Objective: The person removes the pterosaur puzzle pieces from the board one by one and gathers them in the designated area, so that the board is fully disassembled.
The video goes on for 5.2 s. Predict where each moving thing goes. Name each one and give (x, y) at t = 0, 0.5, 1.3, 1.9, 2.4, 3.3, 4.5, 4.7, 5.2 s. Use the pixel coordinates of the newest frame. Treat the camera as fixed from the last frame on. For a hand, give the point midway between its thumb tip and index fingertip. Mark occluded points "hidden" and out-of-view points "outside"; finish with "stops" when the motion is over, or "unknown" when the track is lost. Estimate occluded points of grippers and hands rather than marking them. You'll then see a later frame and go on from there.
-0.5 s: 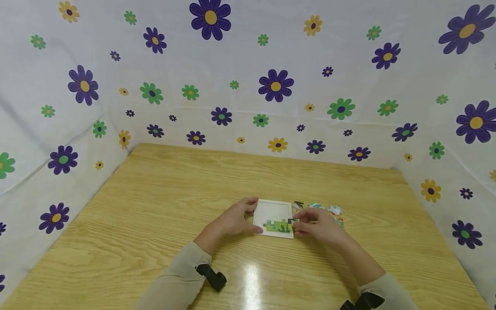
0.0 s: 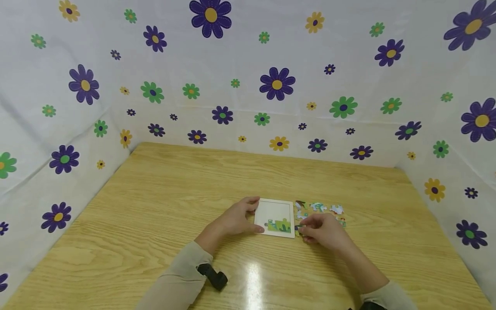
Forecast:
light green puzzle piece: (273, 225) (273, 225) (273, 225) (272, 226) (273, 224) (306, 226) (308, 232) hidden hidden
right hand: (299, 226) (300, 227) (283, 215) (276, 222) (279, 218) (308, 223) (310, 224) (292, 220) (281, 225)

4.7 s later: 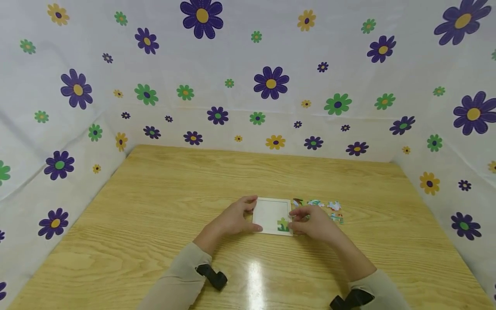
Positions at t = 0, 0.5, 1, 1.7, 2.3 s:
green puzzle piece with dark green plant: (284, 225) (283, 224) (284, 225) (293, 223) (320, 228)
right hand: (289, 219) (279, 224) (280, 225) (296, 216) (323, 221)

